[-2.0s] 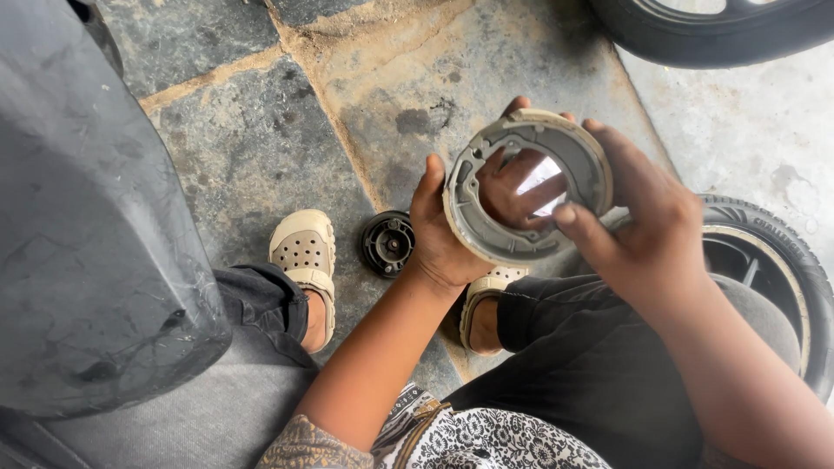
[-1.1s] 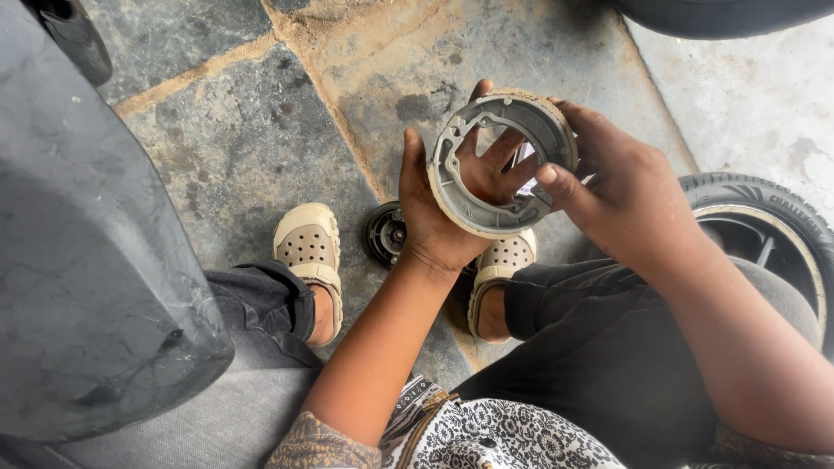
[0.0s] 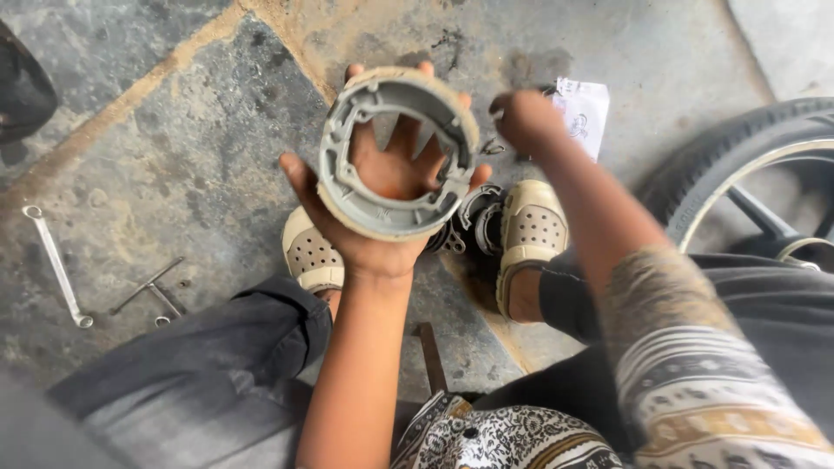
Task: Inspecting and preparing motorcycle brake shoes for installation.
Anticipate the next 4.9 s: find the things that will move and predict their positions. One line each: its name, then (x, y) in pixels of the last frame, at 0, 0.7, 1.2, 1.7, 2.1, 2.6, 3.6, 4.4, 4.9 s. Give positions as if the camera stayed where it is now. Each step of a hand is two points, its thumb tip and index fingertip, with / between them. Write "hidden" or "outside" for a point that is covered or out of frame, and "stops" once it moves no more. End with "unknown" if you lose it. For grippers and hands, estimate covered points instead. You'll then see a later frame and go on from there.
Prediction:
curved grey brake shoe: (365, 218) (354, 216) (354, 214) (421, 219) (408, 222) (427, 234) (443, 255) (433, 259) (431, 264)
curved grey brake shoe: (434, 96) (409, 101) (412, 99) (517, 83) (494, 72) (470, 78) (444, 91) (428, 93) (417, 104)
small dark coil spring: (493, 149) hidden hidden hidden (617, 145) (554, 183) (566, 145) (537, 150) (521, 161)
left hand: (273, 163)/(353, 88) (265, 163)/(339, 86) (260, 166)/(339, 86) (300, 148)/(412, 41) (288, 161)/(387, 41) (306, 194)/(385, 47) (350, 226)/(406, 71) (338, 239)/(397, 78) (345, 252)/(401, 82)
right hand: (504, 129)/(497, 123) (500, 138)/(507, 128) (505, 113)/(503, 109) outside (640, 158)/(616, 130) (576, 173)/(574, 128) (572, 167)/(577, 135) (540, 172)/(562, 116) (540, 174)/(550, 143)

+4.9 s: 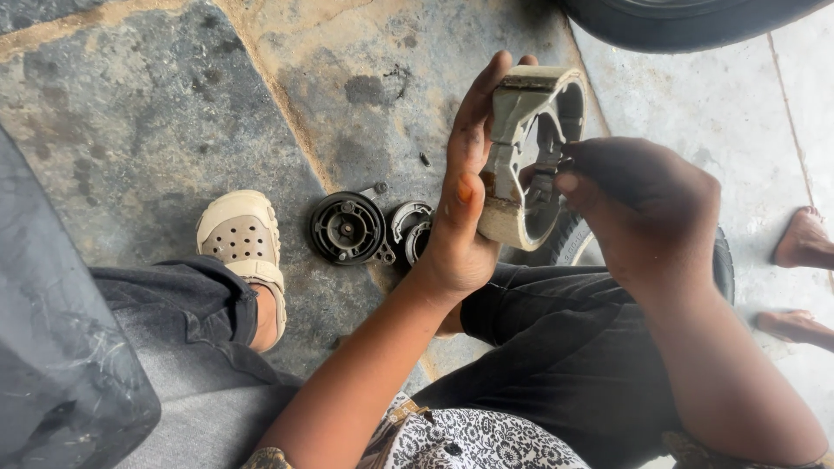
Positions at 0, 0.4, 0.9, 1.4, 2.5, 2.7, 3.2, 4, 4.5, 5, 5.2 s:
curved grey brake shoe: (509, 220) (518, 227) (522, 229) (510, 224) (473, 224) (470, 228) (474, 232) (463, 231) (461, 225) (462, 230) (465, 231)
curved grey brake shoe: (549, 85) (557, 97) (557, 98) (542, 96) (539, 103) (544, 109) (545, 117) (532, 116) (531, 112) (537, 113) (540, 113)
small dark coil spring: (553, 167) (552, 170) (551, 173) (550, 177) (535, 198) (537, 204) (530, 212) (529, 218) stops
left hand: (467, 186)/(500, 75) (483, 195)/(511, 84) (498, 208)/(510, 90) (480, 195)/(497, 88) (399, 148)/(474, 87) (395, 141)/(480, 91) (408, 150)/(487, 91) (402, 158)/(481, 84) (390, 156)/(482, 83) (396, 154)/(490, 81) (397, 152)/(491, 81)
right hand: (561, 181)/(574, 158) (553, 183)/(559, 157) (551, 173)/(558, 151) (577, 175)/(578, 162) (565, 199)/(564, 190) (572, 199)/(567, 192) (558, 232)/(562, 202) (553, 242)/(564, 217) stops

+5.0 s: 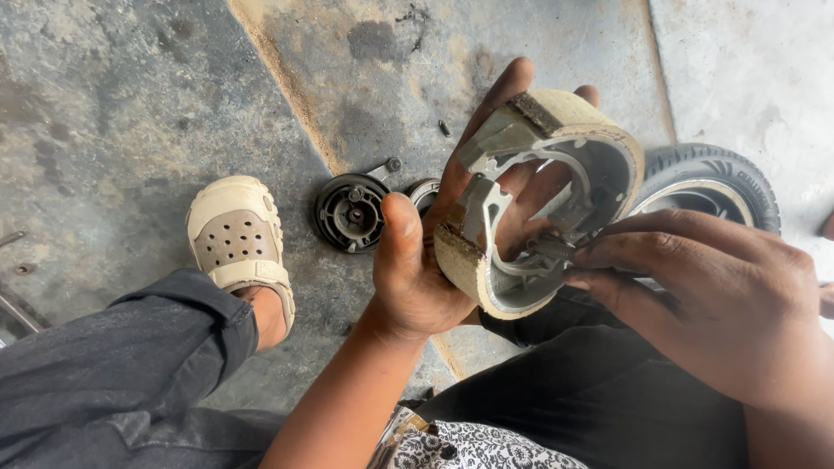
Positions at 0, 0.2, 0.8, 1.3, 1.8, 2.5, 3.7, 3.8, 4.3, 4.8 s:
curved grey brake shoe: (477, 283) (481, 282) (479, 270) (468, 247) (471, 222) (570, 176) (521, 207) (517, 202) stops
curved grey brake shoe: (588, 128) (592, 127) (542, 142) (440, 166) (403, 161) hidden hidden hidden hidden hidden
small dark coil spring: (555, 248) (561, 249) hidden hidden hidden (631, 192) (589, 215) (577, 214) (578, 219) (605, 201)
left hand: (385, 196)/(519, 72) (386, 192)/(520, 70) (378, 161)/(483, 95) (443, 193)/(413, 142) (422, 165)/(417, 171) (594, 206)/(568, 116) (585, 241)/(552, 137) (577, 231)/(544, 130) (576, 238)/(546, 131) (582, 215)/(534, 106)
right hand: (584, 281)/(601, 248) (584, 277)/(602, 250) (565, 276)/(567, 241) (508, 237)/(505, 223) (514, 218)/(511, 208) (671, 227)/(653, 176) (603, 203)/(585, 179) (592, 203)/(591, 173) (599, 224)/(594, 185) (596, 190)/(585, 194)

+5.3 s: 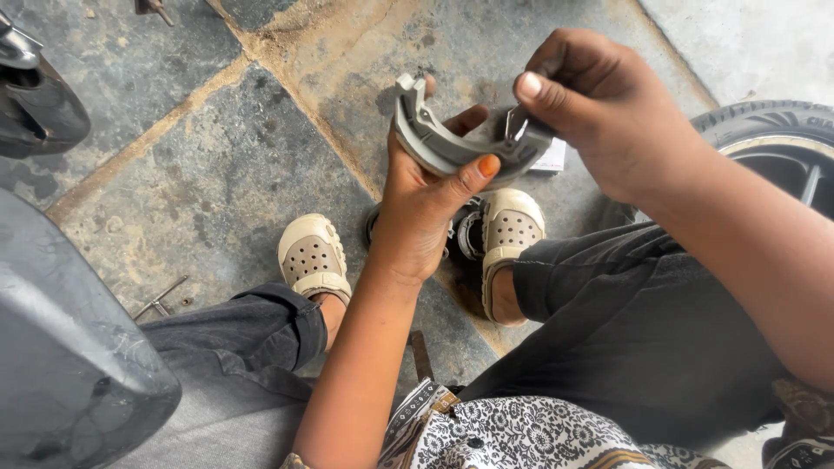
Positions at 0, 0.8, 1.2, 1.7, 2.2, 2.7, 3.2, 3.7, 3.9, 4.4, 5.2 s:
curved grey brake shoe: (456, 152) (421, 126) (471, 133) (424, 122) (425, 133) (425, 140) (419, 129) (418, 145) (404, 145) (405, 167) (382, 126)
small dark coil spring: (519, 122) (478, 170) (475, 161) (472, 151) (460, 184) (477, 145) (472, 135) (477, 145) (482, 144) (480, 148) (434, 122)
left hand: (490, 165)/(438, 93) (445, 143)/(407, 92) (481, 166)/(425, 106) (444, 136)/(394, 84) (403, 111)/(411, 85) (468, 160)/(408, 83) (471, 160)/(388, 73) (464, 164)/(397, 96) (456, 159)/(372, 88) (459, 173)/(403, 108) (432, 140)/(408, 115)
right hand: (520, 97)/(525, 108) (496, 157)/(486, 143) (487, 185)/(479, 181) (481, 170)/(473, 143) (480, 187)/(464, 168) (510, 173)/(486, 157) (533, 123)/(526, 90) (497, 133)/(487, 135) (504, 127)/(495, 141) (516, 126)/(506, 137) (515, 116)/(507, 123)

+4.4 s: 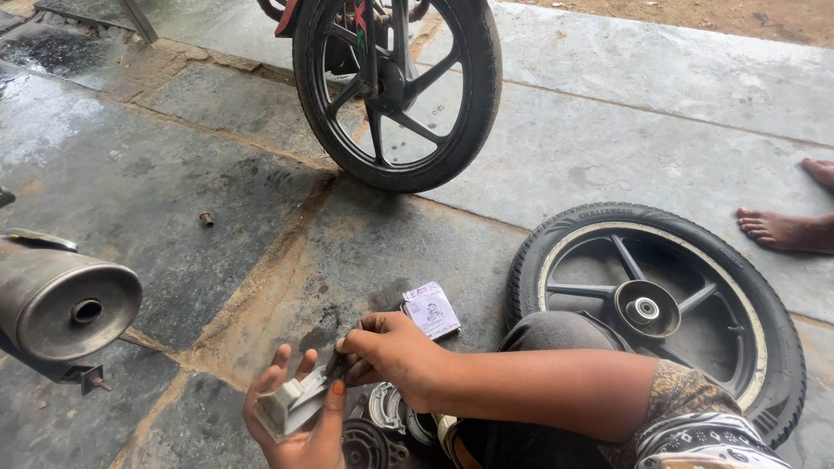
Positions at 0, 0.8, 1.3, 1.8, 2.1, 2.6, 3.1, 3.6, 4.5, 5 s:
curved grey brake shoe: (289, 409) (263, 389) (257, 399) (257, 397) (256, 393) (272, 365) (308, 388) (319, 380) (311, 380) (312, 371)
curved grey brake shoe: (379, 403) (379, 403) (379, 403) (379, 403) (381, 383) (327, 286) (312, 340) (318, 336) (312, 353) (330, 331)
small dark coil spring: (335, 363) (298, 364) (291, 376) (290, 377) (287, 371) (310, 388) (351, 416) (364, 407) (355, 403) hidden
left hand: (334, 387)/(270, 371) (300, 379)/(281, 369) (290, 388)/(272, 386) (290, 387)/(272, 387) (287, 383)/(273, 384) (302, 377)/(285, 365) (348, 433)/(323, 387) (347, 430)/(346, 388) (344, 422)/(336, 381) (344, 395)/(348, 380)
right hand: (343, 340)/(346, 347) (360, 321)/(363, 324) (400, 342)/(392, 340) (374, 365)/(366, 343) (399, 386)/(403, 365) (331, 275)/(342, 276) (373, 322)/(343, 332) (380, 326)/(346, 319) (362, 331)/(331, 345) (366, 310)/(354, 313)

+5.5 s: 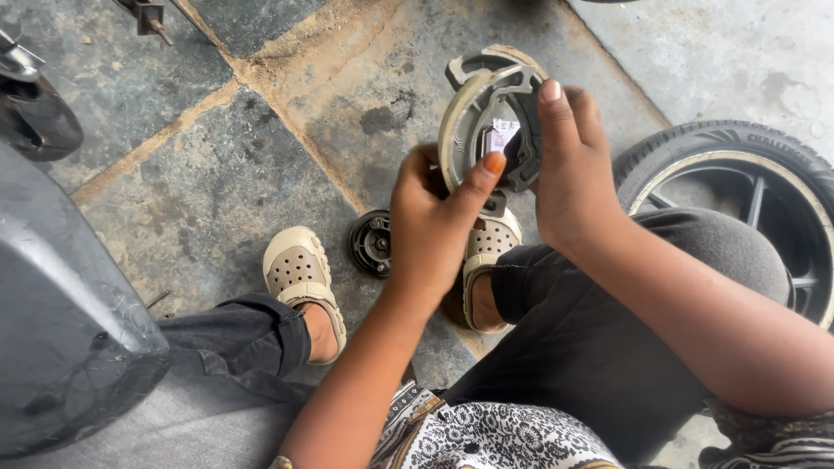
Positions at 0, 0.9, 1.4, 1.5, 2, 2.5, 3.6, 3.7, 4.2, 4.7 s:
curved grey brake shoe: (459, 130) (427, 178) (418, 179) (412, 183) (401, 214) (388, 224) (339, 225) (337, 216) (376, 212) (430, 246)
curved grey brake shoe: (526, 78) (511, 104) (502, 104) (495, 106) (470, 136) (463, 144) (385, 142) (379, 140) (426, 126) (549, 167)
small dark coil spring: hidden (475, 179) (472, 183) (468, 186) (453, 209) (446, 214) (385, 196) (380, 189) (423, 188) (507, 243)
small dark coil spring: (450, 162) (450, 162) (450, 162) (450, 162) (450, 162) (450, 162) (450, 162) (455, 158) (456, 109) (480, 146)
left hand: (486, 156)/(467, 157) (402, 118)/(432, 147) (414, 127)/(403, 95) (419, 137)/(410, 92) (406, 132)/(411, 129) (388, 139)/(400, 142) (319, 155)/(330, 160) (311, 150)/(322, 159) (349, 135)/(362, 141) (412, 133)/(425, 135)
right hand: (553, 89)/(533, 95) (523, 117)/(520, 84) (512, 126)/(502, 85) (509, 125)/(496, 85) (479, 152)/(463, 108) (469, 161)/(453, 116) (452, 150)/(458, 138) (450, 158)/(458, 144) (447, 96)/(451, 96) (482, 168)/(464, 157)

